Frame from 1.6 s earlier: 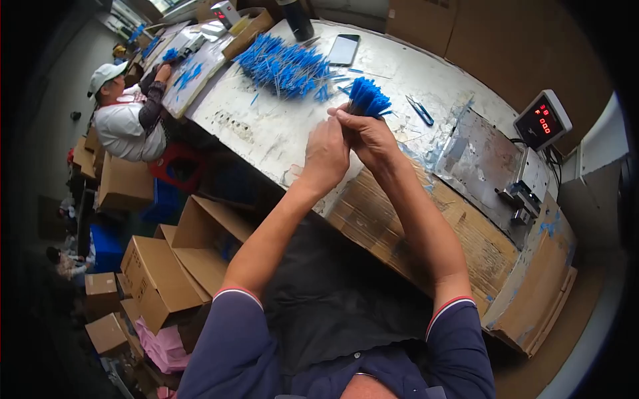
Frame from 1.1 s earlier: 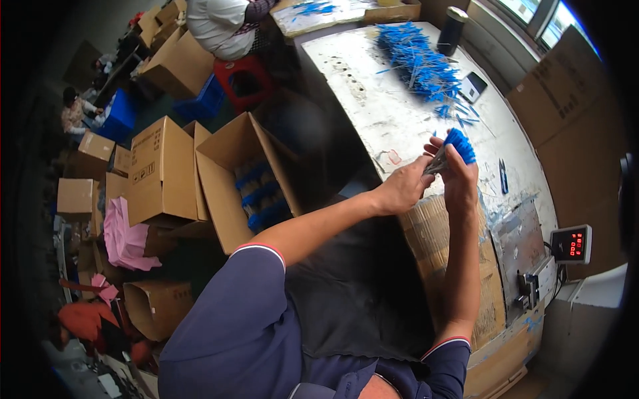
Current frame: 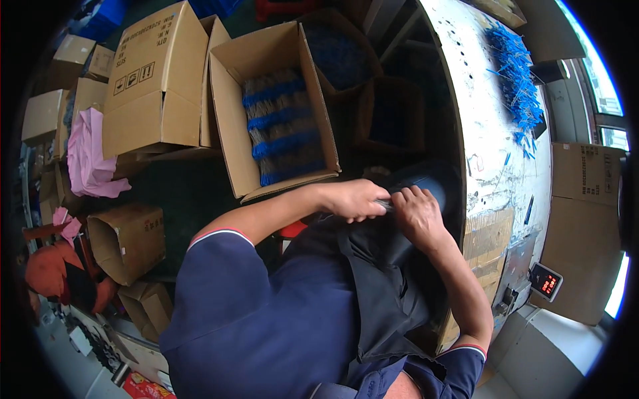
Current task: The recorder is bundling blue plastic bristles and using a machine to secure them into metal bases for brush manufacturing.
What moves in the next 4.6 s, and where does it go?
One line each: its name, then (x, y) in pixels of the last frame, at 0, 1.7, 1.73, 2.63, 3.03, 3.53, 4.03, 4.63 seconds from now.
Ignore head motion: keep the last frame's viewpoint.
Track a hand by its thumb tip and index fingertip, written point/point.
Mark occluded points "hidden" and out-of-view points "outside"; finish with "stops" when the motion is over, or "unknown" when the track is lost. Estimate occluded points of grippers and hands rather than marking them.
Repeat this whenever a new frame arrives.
thick aligned bundle of blue-tipped bristles: (386, 204) (347, 132) (333, 130) (261, 173) (263, 173) (267, 174) (259, 174) (266, 171)
left hand: (385, 213)/(382, 212) (350, 142)/(352, 139) (337, 140)/(338, 138) (262, 183)/(259, 184) (265, 179)/(256, 179) (272, 170)/(256, 166) (267, 185)/(268, 180) (276, 174)/(277, 169)
right hand: (401, 209)/(401, 204) (439, 156)/(449, 141) (444, 150)/(456, 135) unknown

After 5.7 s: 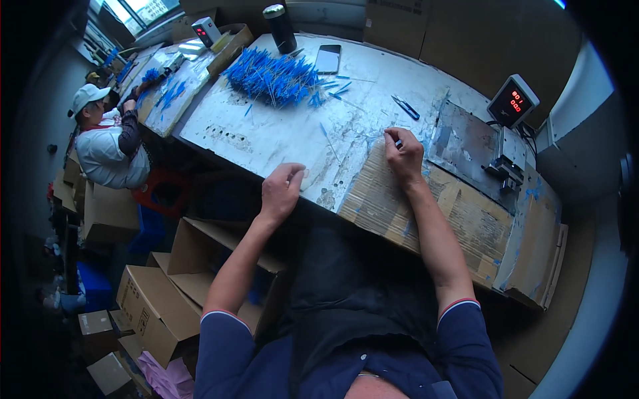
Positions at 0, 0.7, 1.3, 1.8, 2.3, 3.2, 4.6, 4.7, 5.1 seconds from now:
small bunch of blue-tipped bristles: hidden hidden (403, 121) (394, 121) (391, 118) (409, 118) (403, 118) (406, 117) (410, 118)
left hand: (299, 172)/(300, 168) (320, 136)/(315, 132) (337, 100)/(337, 94) (329, 98)/(329, 95) (376, 125)/(377, 122) (382, 137)/(381, 139) (379, 144)/(385, 138) (383, 141)/(391, 136) (398, 139)/(408, 130)
right hand: (388, 136)/(387, 132) (368, 138)/(367, 139) (398, 125)/(392, 129) (390, 126)/(388, 129) (390, 122)/(385, 120) (406, 118)/(398, 120) (396, 119)/(392, 122) (398, 117)/(391, 123) (410, 119)/(398, 128)

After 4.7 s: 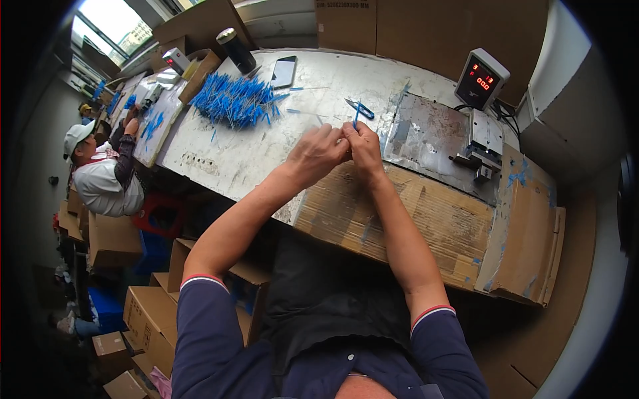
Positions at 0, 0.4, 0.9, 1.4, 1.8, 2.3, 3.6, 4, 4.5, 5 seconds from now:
small bunch of blue-tipped bristles: (356, 120) (362, 120) (372, 122) (371, 125) (371, 123) (374, 121) (366, 125) (367, 129) (352, 137) (334, 111)
left hand: (334, 149)/(341, 142) (347, 144)/(355, 134) (327, 148)/(333, 143) (330, 121)/(334, 99) (307, 107)/(309, 96) (287, 115)/(288, 111) (271, 140)/(271, 135) (273, 136)/(273, 132) (338, 143)/(334, 141) (284, 133)/(281, 130)
right hand: (347, 122)/(343, 129) (362, 121)/(351, 132) (360, 125)/(354, 128) (362, 128)/(358, 124) (359, 126)/(355, 125) (366, 121)/(361, 123) (356, 126)/(352, 131) (357, 131)/(352, 131) (342, 136)/(339, 138) (324, 111)/(320, 115)

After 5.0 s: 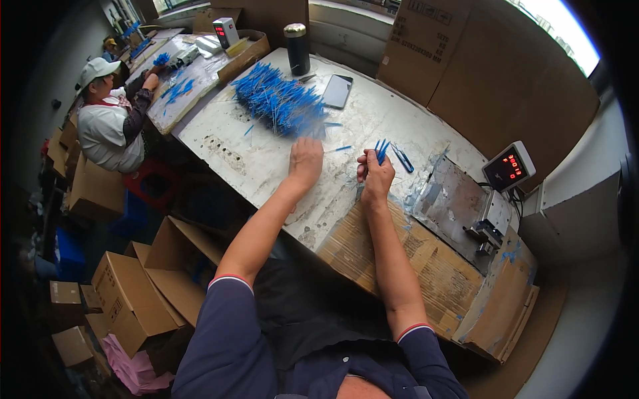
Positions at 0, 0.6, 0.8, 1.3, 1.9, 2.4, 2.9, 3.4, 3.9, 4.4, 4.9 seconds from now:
small bunch of blue-tipped bristles: (380, 154) (389, 157) (387, 156) (380, 155) (378, 154) (377, 154) (382, 153) (406, 157) (404, 152) (400, 152) (407, 152)
loose handful of blue-tipped bristles: hidden hidden hidden (301, 108) (298, 107) (315, 102) (364, 124) (374, 110) (379, 118) (358, 109) (347, 126)
left hand: (321, 153)/(319, 150) (328, 132)/(326, 129) (314, 106)/(301, 99) (310, 120)/(296, 104) (305, 120)/(299, 107) (321, 110)/(315, 99) (365, 130)/(360, 122) (384, 117)/(378, 117) (388, 126)/(383, 131) (368, 110)/(370, 111) (352, 119)/(357, 118)
right hand: (373, 150)/(366, 152) (379, 151)/(374, 151) (376, 152)/(371, 152) (370, 151)/(364, 151) (368, 150)/(362, 151) (367, 151)/(363, 150) (360, 154)/(366, 141) (393, 148)/(396, 144) (385, 149)/(387, 147) (384, 152)/(387, 150) (395, 149)/(397, 151)

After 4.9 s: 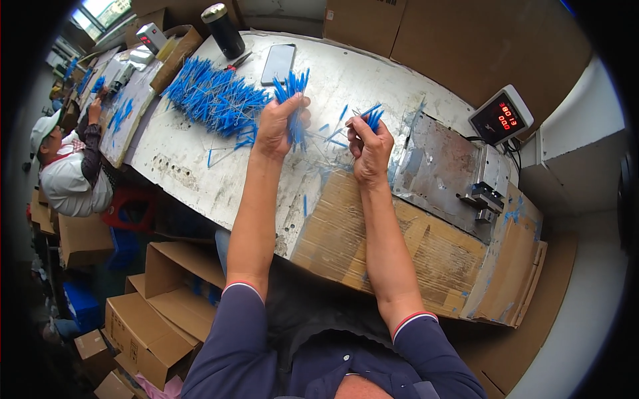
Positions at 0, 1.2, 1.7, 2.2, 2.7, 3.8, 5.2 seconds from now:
small bunch of blue-tipped bristles: (372, 120) (401, 126) (364, 119) (380, 118) (392, 122) (357, 127) (349, 127)
loose handful of blue-tipped bristles: (293, 104) (312, 115) (307, 112) (290, 109) (297, 111) (295, 111) (305, 113)
left hand: (297, 95)/(303, 91) (331, 114)/(326, 113) (325, 110)/(321, 108) (295, 99)/(296, 84) (301, 103)/(309, 89) (305, 104)/(308, 87) (315, 111)/(321, 92)
right hand: (357, 119)/(359, 120) (386, 112)/(385, 117) (360, 121)/(360, 118) (362, 119)/(364, 121) (371, 114)/(372, 114) (353, 124)/(359, 120) (351, 127)/(351, 117)

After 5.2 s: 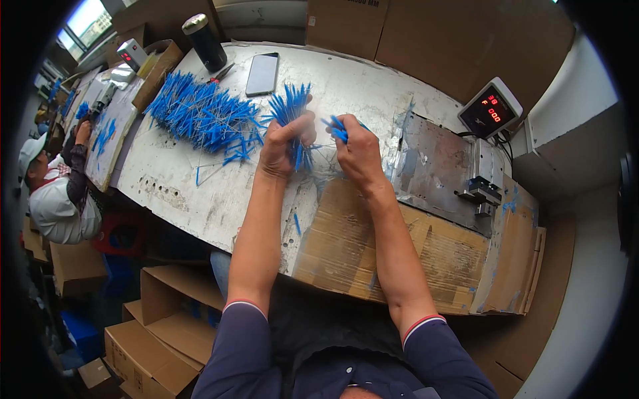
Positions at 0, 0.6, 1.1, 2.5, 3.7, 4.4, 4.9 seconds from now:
small bunch of blue-tipped bristles: (339, 133) (344, 140) (351, 138) (357, 128) (388, 123) (394, 127) (396, 122)
loose handful of blue-tipped bristles: (294, 121) (268, 122) (256, 124) (261, 124) (306, 131) (320, 132) (313, 130)
left hand: (304, 118)/(308, 98) (267, 107)/(272, 91) (251, 108)/(257, 95) (257, 109)/(263, 95) (329, 129)/(326, 131) (338, 136)/(334, 141) (333, 134)/(329, 138)
right hand: (341, 132)/(340, 122) (337, 150)/(338, 152) (345, 149)/(342, 150) (336, 142)/(334, 136) (358, 118)/(354, 115) (371, 119)/(368, 120) (371, 116)/(369, 112)

